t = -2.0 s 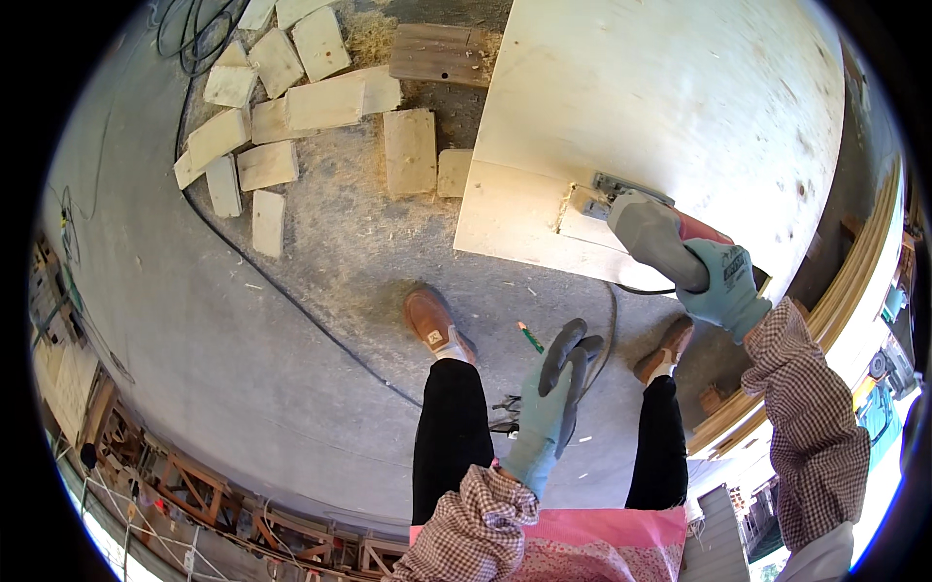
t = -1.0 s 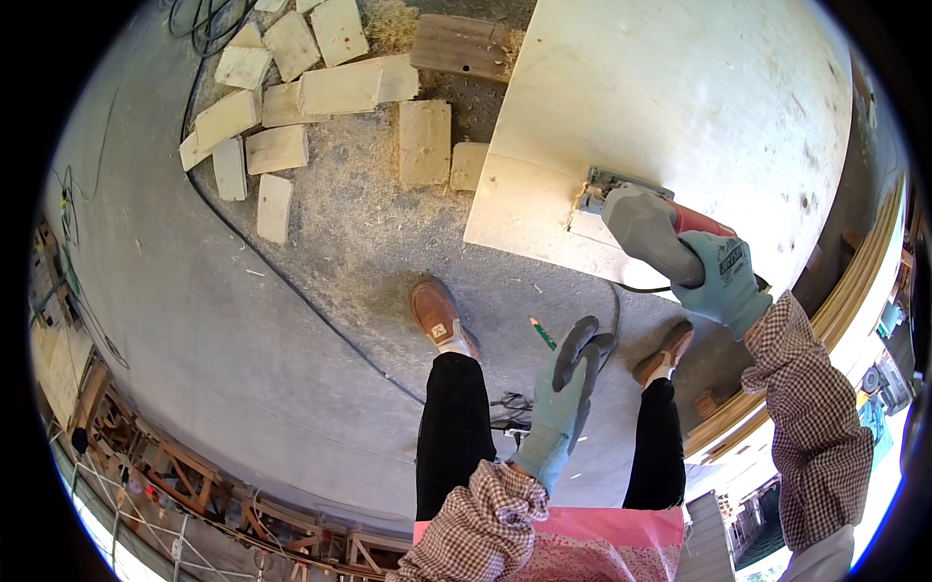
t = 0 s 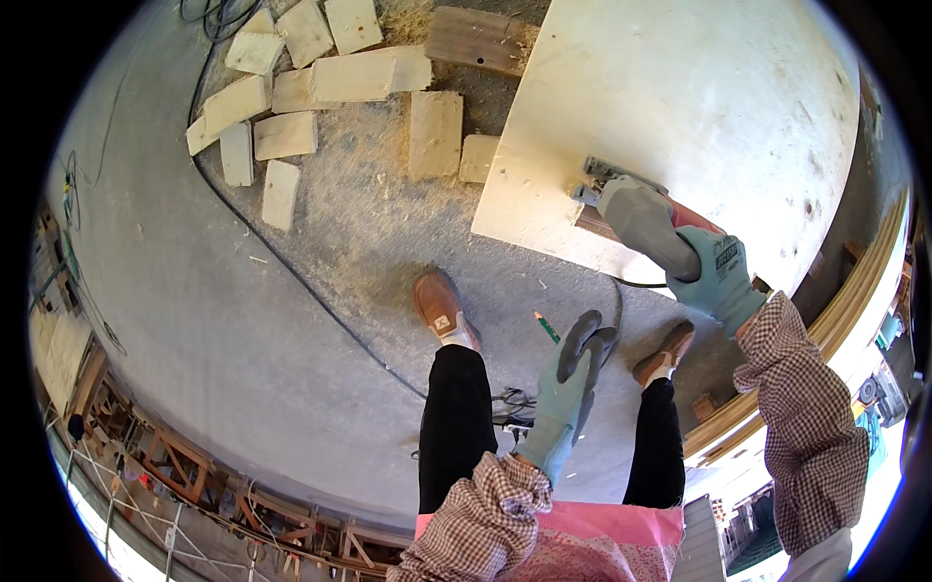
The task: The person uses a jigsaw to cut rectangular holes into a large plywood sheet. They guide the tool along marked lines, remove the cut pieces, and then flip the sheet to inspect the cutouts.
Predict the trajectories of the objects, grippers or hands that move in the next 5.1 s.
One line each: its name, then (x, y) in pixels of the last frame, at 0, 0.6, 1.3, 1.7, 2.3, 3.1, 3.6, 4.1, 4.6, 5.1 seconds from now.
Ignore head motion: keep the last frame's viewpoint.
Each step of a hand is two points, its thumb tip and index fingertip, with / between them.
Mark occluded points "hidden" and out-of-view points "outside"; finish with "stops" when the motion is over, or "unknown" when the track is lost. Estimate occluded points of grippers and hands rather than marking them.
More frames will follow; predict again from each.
red and grey jigsaw: (641, 215) (641, 222) (650, 386) (620, 371) (620, 349) (612, 358) (605, 354) (626, 363) stops
green pencil: (548, 327) (549, 342) (556, 357) (564, 357) (583, 353) (590, 355) (597, 354) (561, 411) hidden hidden
left hand: (595, 342)/(594, 321) (599, 355)/(597, 334) (599, 366)/(593, 343) (602, 367)/(594, 347) (616, 367)/(603, 349) (617, 371)/(607, 356) (621, 373)/(611, 358) (566, 433)/(566, 424) (384, 540)/(394, 522) (504, 562)/(493, 548)
right hand: (676, 268)/(676, 240) (675, 277)/(677, 246) (656, 435)/(662, 412) (611, 420)/(623, 401) (616, 386)/(618, 378) (609, 389)/(624, 389) (597, 378)/(596, 376) (626, 455)/(622, 429) (715, 521)/(730, 484) (798, 385)/(793, 384)

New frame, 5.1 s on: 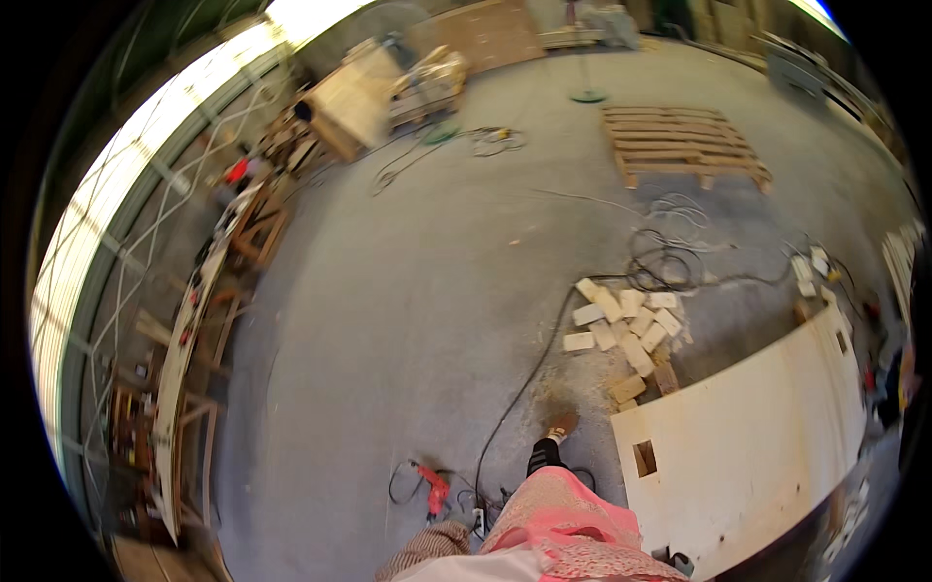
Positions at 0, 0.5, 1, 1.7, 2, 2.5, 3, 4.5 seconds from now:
left hand: (473, 509)/(461, 507) (480, 510)/(472, 516) (496, 396)/(500, 398) (487, 352)/(490, 360) (508, 367)/(509, 369) (539, 346)/(539, 345) (538, 352)/(537, 354) (600, 317)/(604, 311)
right hand: (673, 553)/(669, 553) (691, 506)/(689, 504) (725, 437)/(723, 435) (657, 522)/(653, 523) (630, 518)/(628, 516) (608, 538)/(606, 535) (612, 544)/(611, 542) (518, 553)/(513, 570)

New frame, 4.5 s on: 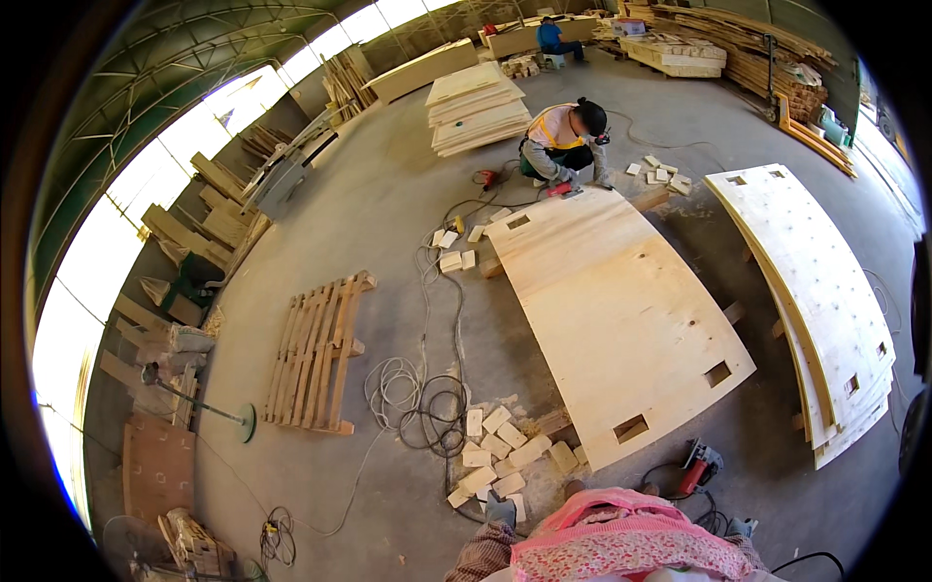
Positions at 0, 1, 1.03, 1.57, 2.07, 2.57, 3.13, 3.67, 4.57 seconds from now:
left hand: (506, 500)/(499, 496) (503, 520)/(513, 530) (503, 519)/(514, 528) (495, 523)/(491, 519) (500, 519)/(485, 512) (531, 475)/(536, 488) (515, 493)/(524, 505) (516, 500)/(523, 510) (518, 501)/(524, 509)
right hand: (735, 512)/(750, 506) (718, 481)/(729, 475) (719, 480)/(730, 473) (714, 470)/(723, 462) (717, 478)/(728, 470) (723, 518)/(729, 519) (720, 499)/(731, 494) (715, 515)/(723, 512) (718, 511)/(724, 508)

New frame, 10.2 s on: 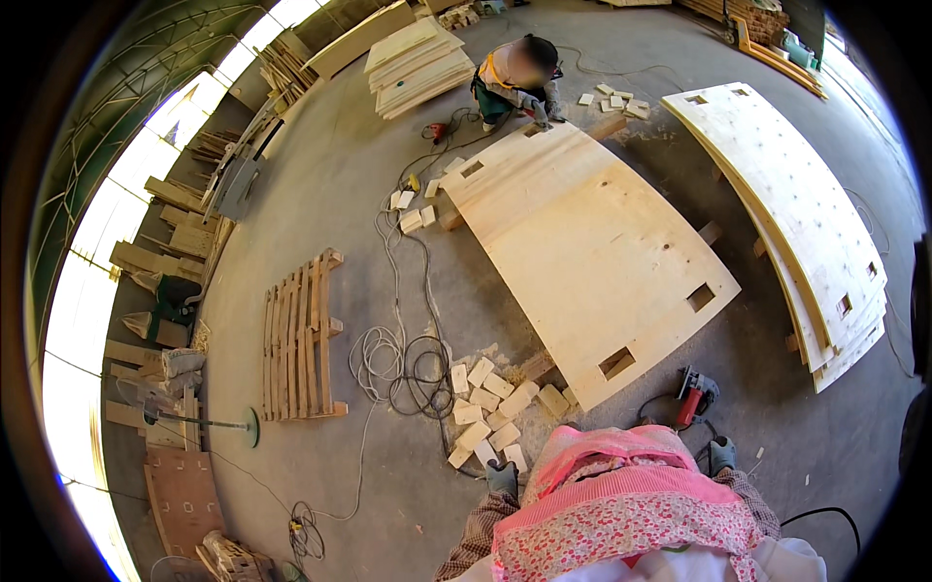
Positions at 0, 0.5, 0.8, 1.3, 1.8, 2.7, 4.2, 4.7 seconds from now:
left hand: (511, 462)/(500, 461) (514, 462)/(505, 462) (515, 462)/(507, 461) (512, 456)/(523, 465) (510, 455)/(522, 471) (509, 458)/(525, 473) (509, 460)/(526, 472) (507, 456)/(523, 465)

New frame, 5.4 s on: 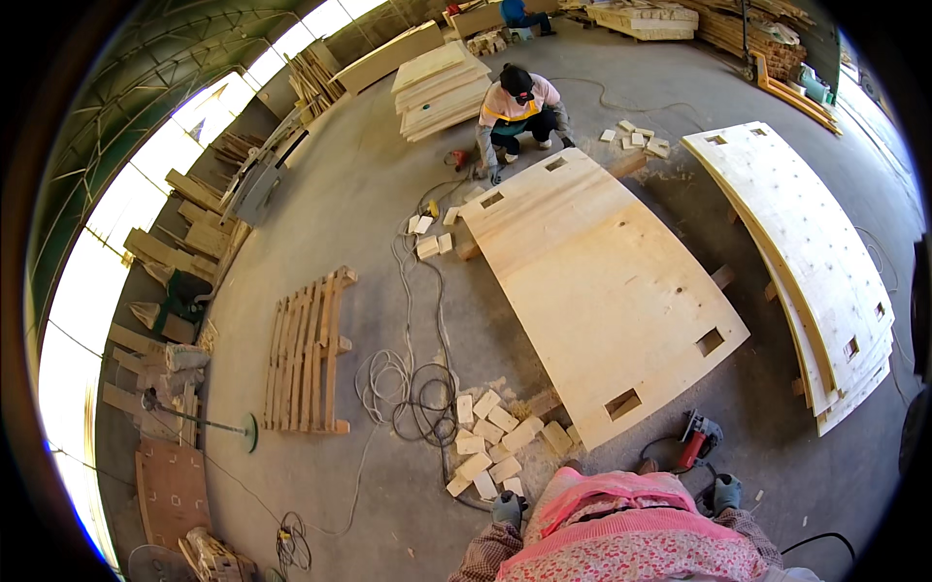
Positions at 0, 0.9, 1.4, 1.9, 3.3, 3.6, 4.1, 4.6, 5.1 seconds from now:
large plywood sheet with cutouts: (600, 282) (600, 282) (600, 282) (600, 282) (625, 242) (623, 233) (623, 233) (626, 235) (606, 241)
left hand: (516, 494)/(517, 494) (495, 503)/(498, 502) (518, 492)/(509, 485) outside (461, 521)/(463, 520) (471, 490)/(471, 488) (541, 410)/(547, 408) (622, 310)/(617, 313) (635, 300)/(634, 308)
right hand: (718, 480)/(718, 476) (691, 464)/(698, 453) (670, 468)/(672, 466) (606, 455)/(601, 466) (677, 374)/(658, 386) (677, 349)/(661, 364) (663, 352)/(646, 361) (650, 365)/(628, 378) (671, 375)/(653, 383)

